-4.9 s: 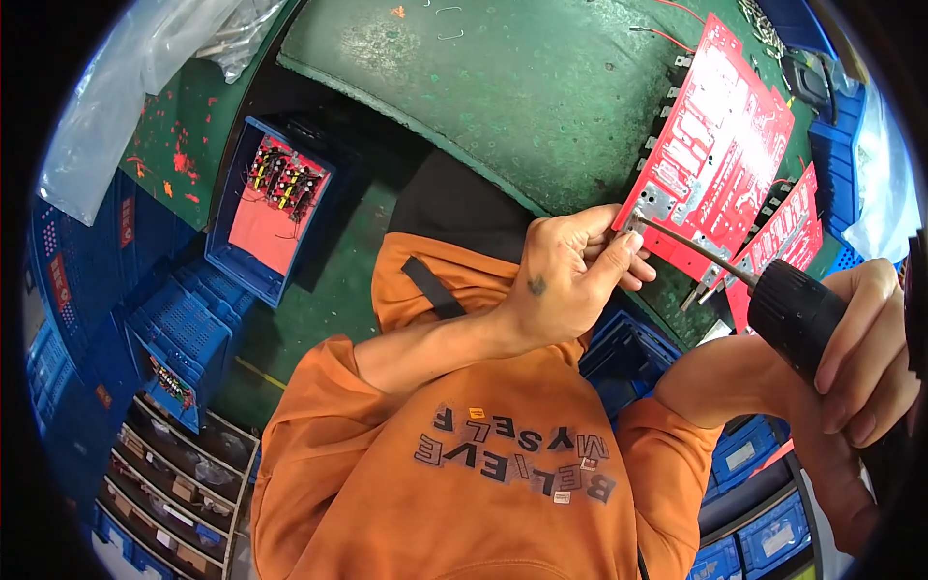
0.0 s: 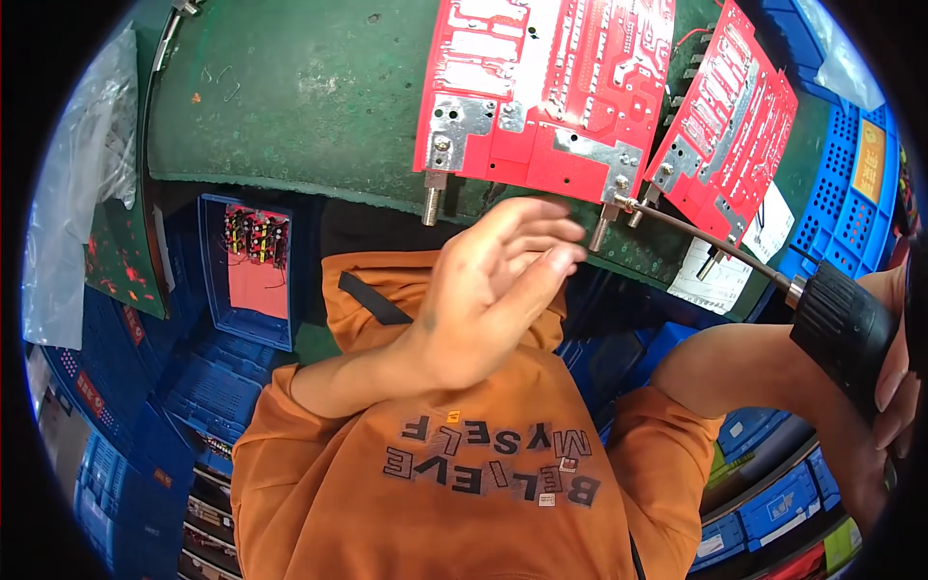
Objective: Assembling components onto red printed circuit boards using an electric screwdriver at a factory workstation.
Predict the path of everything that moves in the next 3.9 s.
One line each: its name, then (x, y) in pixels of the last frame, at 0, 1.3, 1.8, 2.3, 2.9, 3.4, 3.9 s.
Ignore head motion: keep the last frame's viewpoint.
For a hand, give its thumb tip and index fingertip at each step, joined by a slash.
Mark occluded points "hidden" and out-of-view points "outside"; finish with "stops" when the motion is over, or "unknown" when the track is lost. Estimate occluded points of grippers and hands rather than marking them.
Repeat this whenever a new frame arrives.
black electric screwdriver: (848, 331) (808, 348) (801, 330) (875, 351) (885, 377) (878, 302) hidden
red circuit board: (548, 87) (566, 71) (572, 57) (560, 36) (558, 34) stops
left hand: (560, 251)/(572, 210) (607, 208)/(622, 248) (611, 198)/(624, 241) (615, 186)/(628, 228) unknown

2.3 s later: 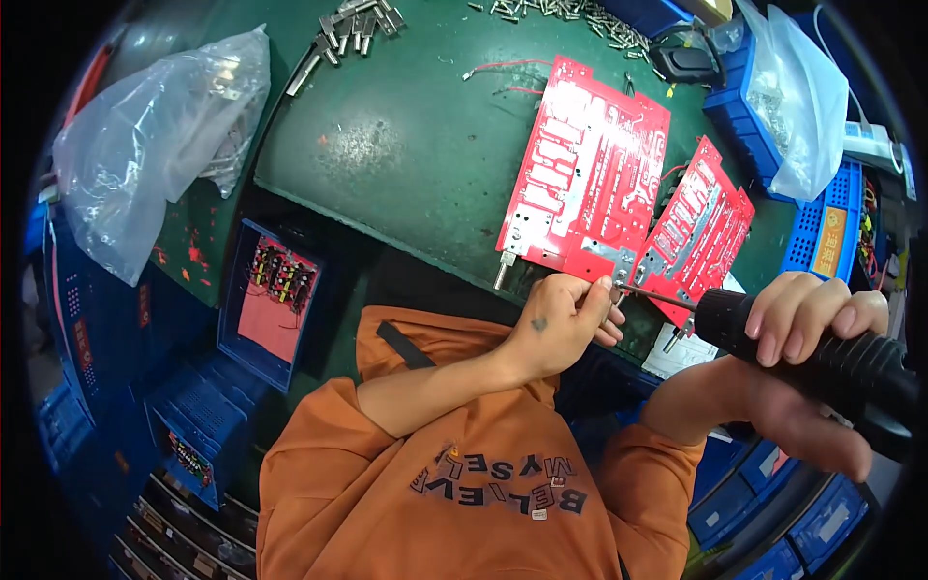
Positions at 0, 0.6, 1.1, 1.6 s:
black electric screwdriver: (754, 331) (754, 332) (761, 312) (821, 344)
right hand: (819, 521)/(849, 318) (807, 543)/(850, 346) (845, 518)/(883, 389) unknown

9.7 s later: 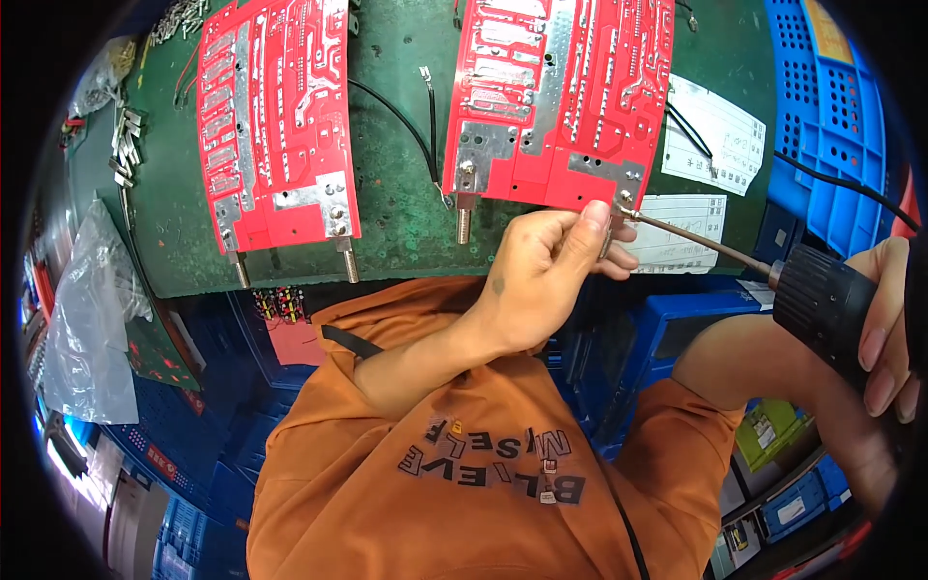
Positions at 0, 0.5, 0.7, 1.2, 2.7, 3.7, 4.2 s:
black electric screwdriver: hidden hidden (823, 351) (824, 369) hidden hidden hidden
red circuit board: (563, 90) (564, 88) (571, 90) (573, 98) (560, 62) (563, 58) (554, 63)
left hand: (595, 200)/(625, 232) (605, 204)/(621, 250) (608, 207)/(620, 252) (610, 208)/(618, 274) (543, 232)/(585, 224) (587, 191)/(604, 194) (571, 173)/(589, 238)

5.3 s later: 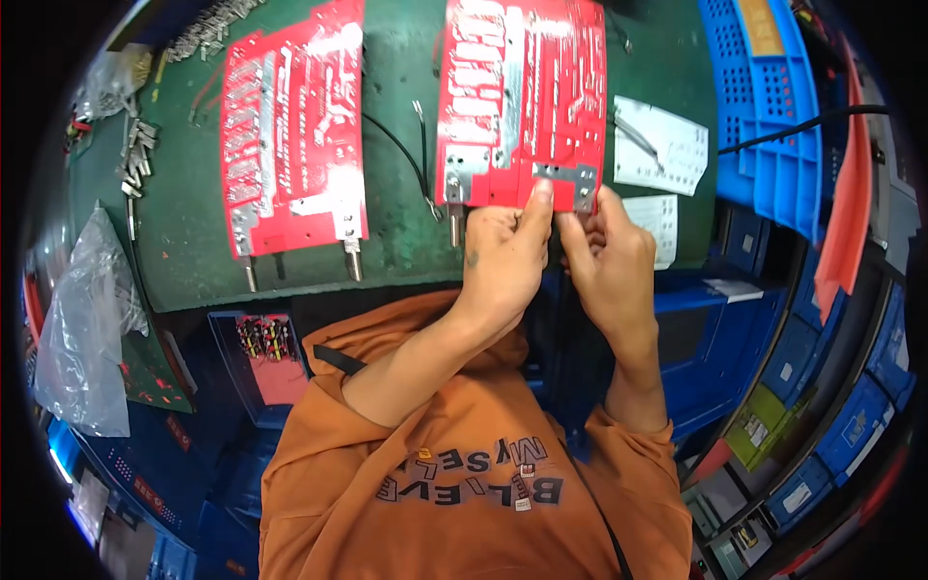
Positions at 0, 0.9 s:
left hand: (541, 182)/(541, 244) (476, 316)/(489, 300)

